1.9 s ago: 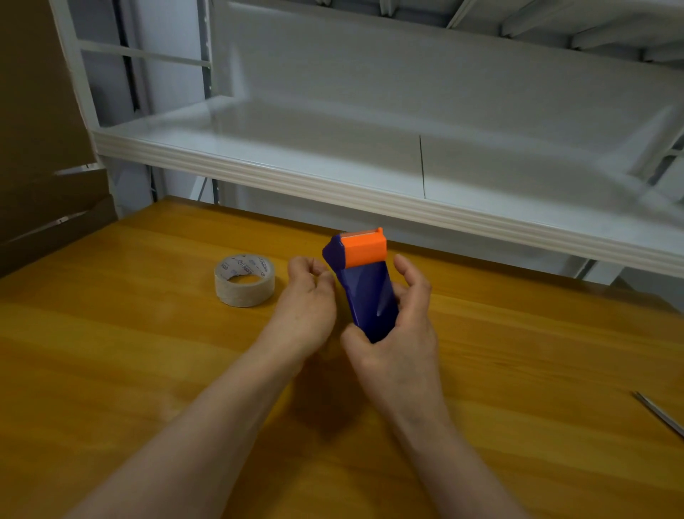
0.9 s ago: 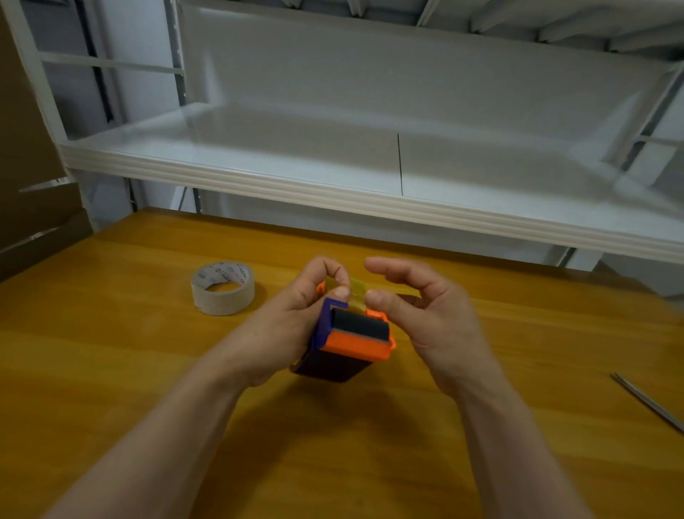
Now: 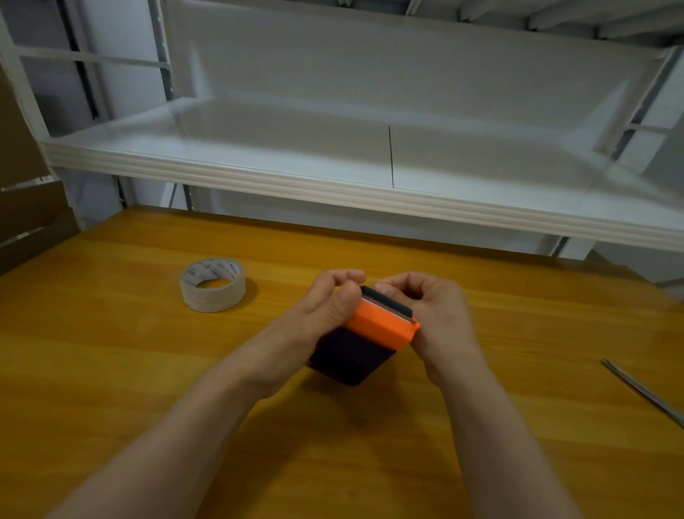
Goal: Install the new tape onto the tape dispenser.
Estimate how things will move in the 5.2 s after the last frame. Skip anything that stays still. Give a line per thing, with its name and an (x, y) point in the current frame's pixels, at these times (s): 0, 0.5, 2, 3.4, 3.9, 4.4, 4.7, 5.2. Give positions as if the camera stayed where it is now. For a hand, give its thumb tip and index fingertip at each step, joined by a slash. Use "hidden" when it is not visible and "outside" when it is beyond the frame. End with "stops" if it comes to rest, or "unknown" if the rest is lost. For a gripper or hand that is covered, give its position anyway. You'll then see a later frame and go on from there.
blue and orange tape dispenser with clear tape roll: (361, 334) (381, 326) (369, 315) (362, 308) (379, 323) (380, 315) (371, 309) (367, 301)
left hand: (359, 284)/(370, 273) (391, 361)/(386, 308) (369, 361)/(379, 343) (366, 352)/(380, 317) (364, 367)/(383, 348) (383, 356)/(388, 322) (373, 351)/(385, 330) (371, 344)/(377, 323)
right hand: (374, 284)/(376, 289) (391, 287)/(394, 292) (394, 275)/(395, 274) (398, 261)/(395, 255) (433, 247)/(433, 240) (425, 252)/(426, 245) (414, 252)/(410, 249) (422, 244)/(422, 235)

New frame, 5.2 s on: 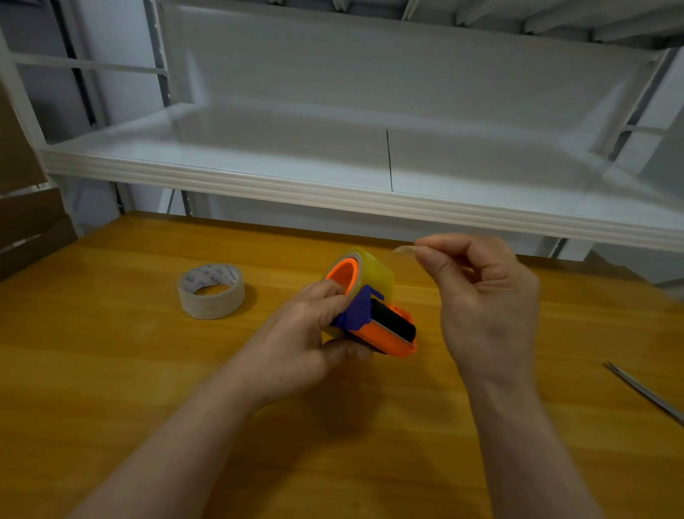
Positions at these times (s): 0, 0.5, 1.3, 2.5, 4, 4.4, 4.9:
blue and orange tape dispenser with clear tape roll: (368, 307) (368, 313) (360, 298) (325, 261) (328, 255) (331, 260) (331, 273)
left hand: (372, 351)/(378, 329) (379, 348)/(376, 313) (373, 333)/(375, 308) (344, 293)/(341, 262) (348, 291)/(345, 258) (353, 292)/(348, 262) (346, 305)/(348, 272)
right hand: (423, 249)/(423, 239) (411, 259)/(408, 250) (402, 251)/(398, 242) (372, 205)/(369, 197) (386, 219)/(373, 216) (374, 224)/(366, 221) (358, 233)/(354, 226)

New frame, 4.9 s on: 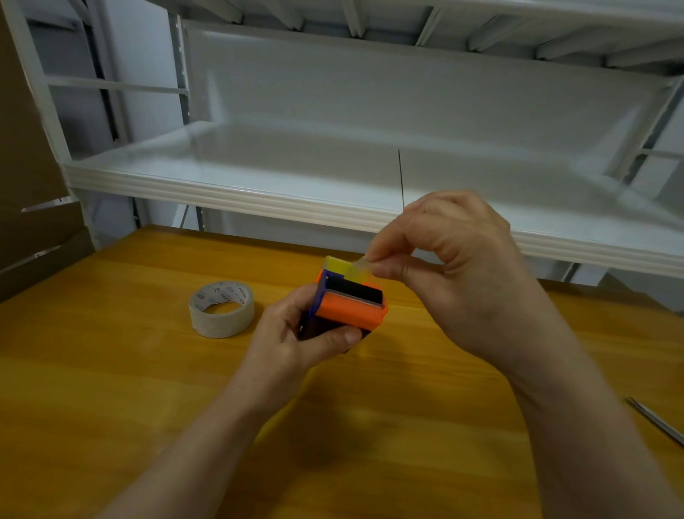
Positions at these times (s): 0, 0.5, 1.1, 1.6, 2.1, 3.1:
blue and orange tape dispenser with clear tape roll: (344, 301) (347, 312) (328, 285) (322, 283) (320, 281) (318, 288)
left hand: (360, 334)/(361, 300) (363, 327)/(367, 307) (361, 319)/(353, 285) (358, 316)/(350, 286) (358, 314)/(348, 278) (364, 321)/(337, 316)
right hand: (374, 263)/(370, 257) (386, 256)/(375, 252) (376, 256)/(367, 252) (380, 273)/(360, 270) (364, 281)/(360, 274) (353, 293)/(352, 306)

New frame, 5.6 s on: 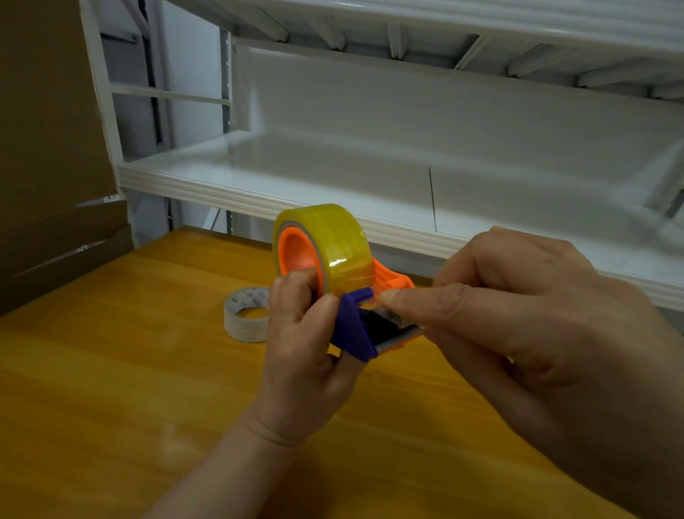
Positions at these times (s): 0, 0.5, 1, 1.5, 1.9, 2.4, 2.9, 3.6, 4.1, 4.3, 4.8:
blue and orange tape dispenser with clear tape roll: hidden hidden hidden hidden (370, 302) (361, 307) (367, 312) (348, 302) (357, 298) (367, 301) (388, 314)

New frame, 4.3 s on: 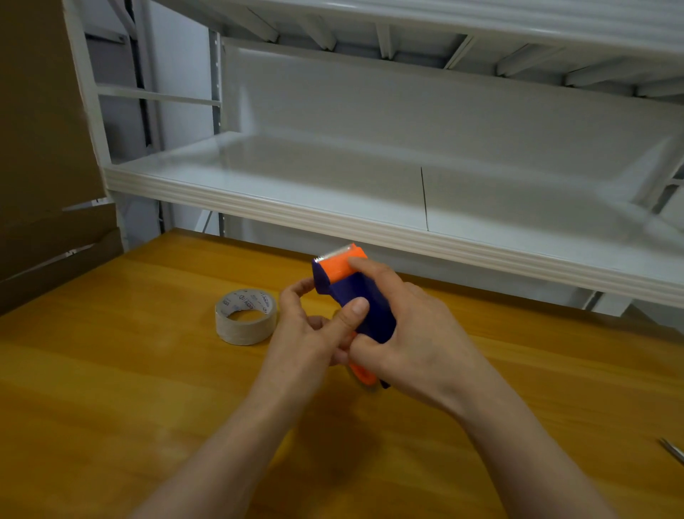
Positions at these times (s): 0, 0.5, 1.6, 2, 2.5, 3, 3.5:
blue and orange tape dispenser with clear tape roll: (358, 302) (378, 314) (389, 338) (397, 350) (389, 354) (382, 369) (383, 370)
left hand: (363, 301)/(323, 273) (292, 288)/(308, 322) (318, 296)/(317, 306) (327, 309)/(325, 323) (325, 316)/(324, 331) (324, 338)/(323, 350) (323, 342)/(322, 341)
right hand: (346, 336)/(352, 252) (371, 345)/(363, 265) (383, 368)/(373, 300) (390, 368)/(373, 310) (383, 367)/(376, 316) (369, 355)/(368, 338) (363, 353)/(369, 340)

